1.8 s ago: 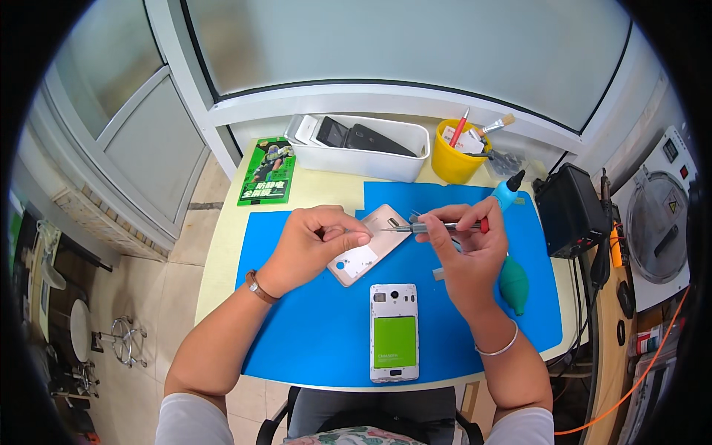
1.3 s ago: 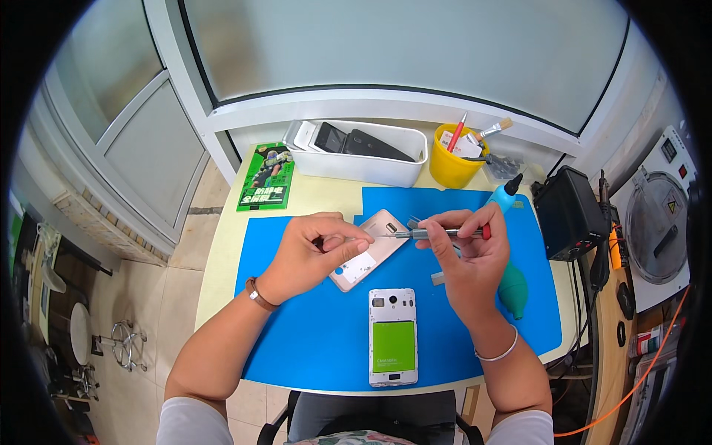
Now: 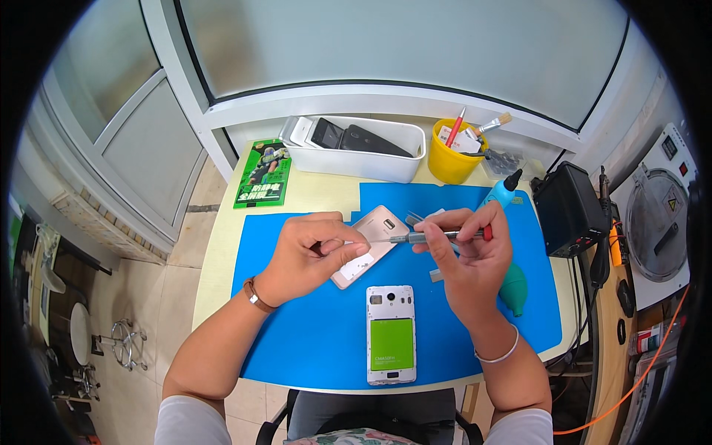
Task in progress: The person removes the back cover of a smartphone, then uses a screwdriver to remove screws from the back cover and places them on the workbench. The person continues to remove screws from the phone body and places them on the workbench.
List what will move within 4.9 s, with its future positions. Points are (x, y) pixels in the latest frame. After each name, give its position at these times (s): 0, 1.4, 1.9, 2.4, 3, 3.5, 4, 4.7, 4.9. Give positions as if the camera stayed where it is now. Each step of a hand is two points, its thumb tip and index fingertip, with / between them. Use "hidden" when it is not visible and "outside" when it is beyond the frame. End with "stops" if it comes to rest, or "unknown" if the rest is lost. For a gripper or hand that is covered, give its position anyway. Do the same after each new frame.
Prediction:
silver precision screwdriver with red cap: (439, 237) (438, 242) (438, 242) (436, 242) (449, 226) (425, 272) (406, 339) stops
left hand: (365, 253)/(366, 245) (365, 256)/(369, 243) (365, 256)/(368, 244) (364, 255)/(369, 244) (370, 276)/(376, 254) (375, 297)/(380, 282) (376, 296)/(381, 287) stops
right hand: (423, 229)/(459, 231) (420, 238)/(456, 239) (421, 237)/(456, 239) (419, 239)/(454, 239) (437, 218)/(476, 218) (401, 283)/(434, 268) (389, 352)/(416, 349) stops

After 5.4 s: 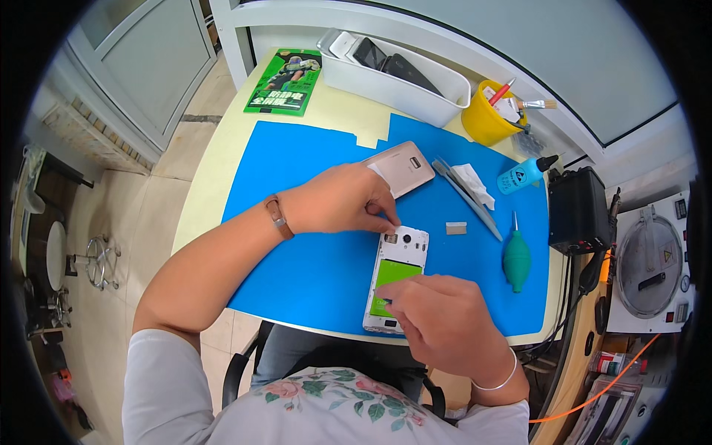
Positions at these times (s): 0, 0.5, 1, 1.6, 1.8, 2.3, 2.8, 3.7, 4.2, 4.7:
silver precision screwdriver with red cap: (409, 298) (404, 294) (405, 285) (417, 277) (405, 289) (412, 290) (420, 284) (406, 292) (415, 294) (423, 281)
left hand: (385, 238)/(391, 227) (383, 234)/(389, 221) (360, 137)/(358, 131) (370, 163)/(367, 158) (370, 164)/(366, 158) (365, 171)/(363, 165) stops
right hand: (386, 313)/(394, 304) (378, 295)/(405, 299) (376, 282)/(400, 287) (380, 276)/(408, 282) (371, 290)/(399, 293) (371, 291)/(407, 288) (379, 288)/(416, 283) (374, 290)/(402, 296) (383, 294)/(415, 295) (406, 279)/(438, 278)

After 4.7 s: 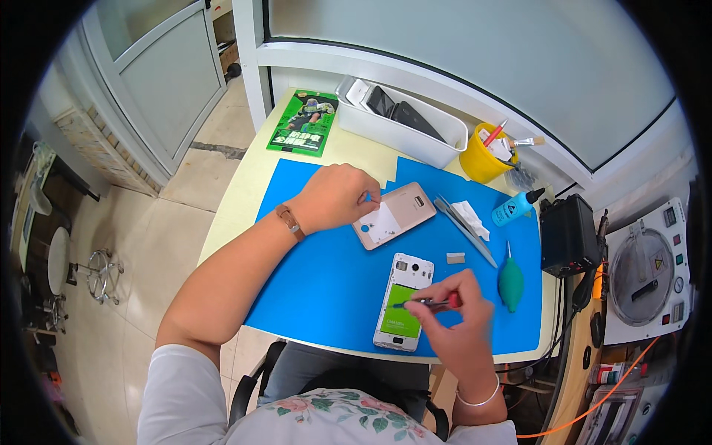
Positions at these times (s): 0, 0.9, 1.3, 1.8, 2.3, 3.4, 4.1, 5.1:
silver precision screwdriver with red cap: (427, 303) (426, 231) (427, 229) (454, 216) (458, 220) hidden (463, 225) (454, 226)
left hand: (370, 208)/(373, 203) (369, 208)/(369, 204) (372, 208)/(371, 205) (395, 211)/(400, 207) (402, 216)/(405, 211) (399, 213)/(406, 204) stops
right hand: (412, 302)/(440, 299) (411, 231)/(446, 227) (415, 228)/(449, 226) (441, 217)/(479, 219) (442, 219)/(483, 224) unknown

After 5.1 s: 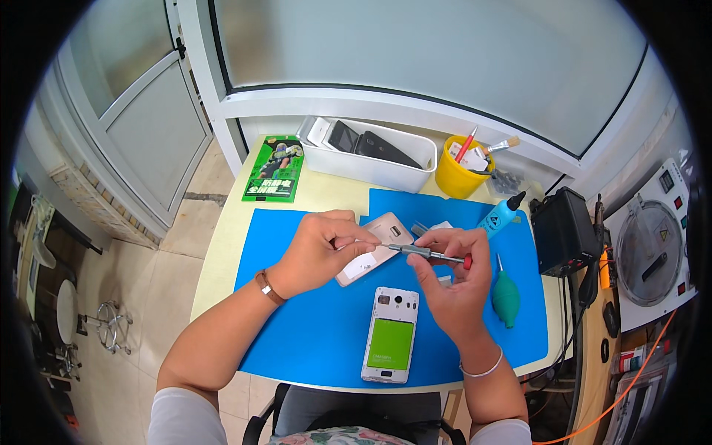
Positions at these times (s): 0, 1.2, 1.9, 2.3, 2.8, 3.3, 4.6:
silver precision screwdriver with red cap: (427, 253) (453, 253) (454, 352) (454, 346) (451, 344) (440, 340) (449, 344)
left hand: (369, 251)/(378, 241) (378, 292)/(382, 275) (378, 301)/(379, 288) stops
right hand: (407, 259)/(445, 253) (440, 253)/(474, 257) (439, 360)/(469, 362) (440, 354)/(465, 355) (439, 354)/(463, 354) (425, 347)/(444, 350) (427, 343)/(449, 336)

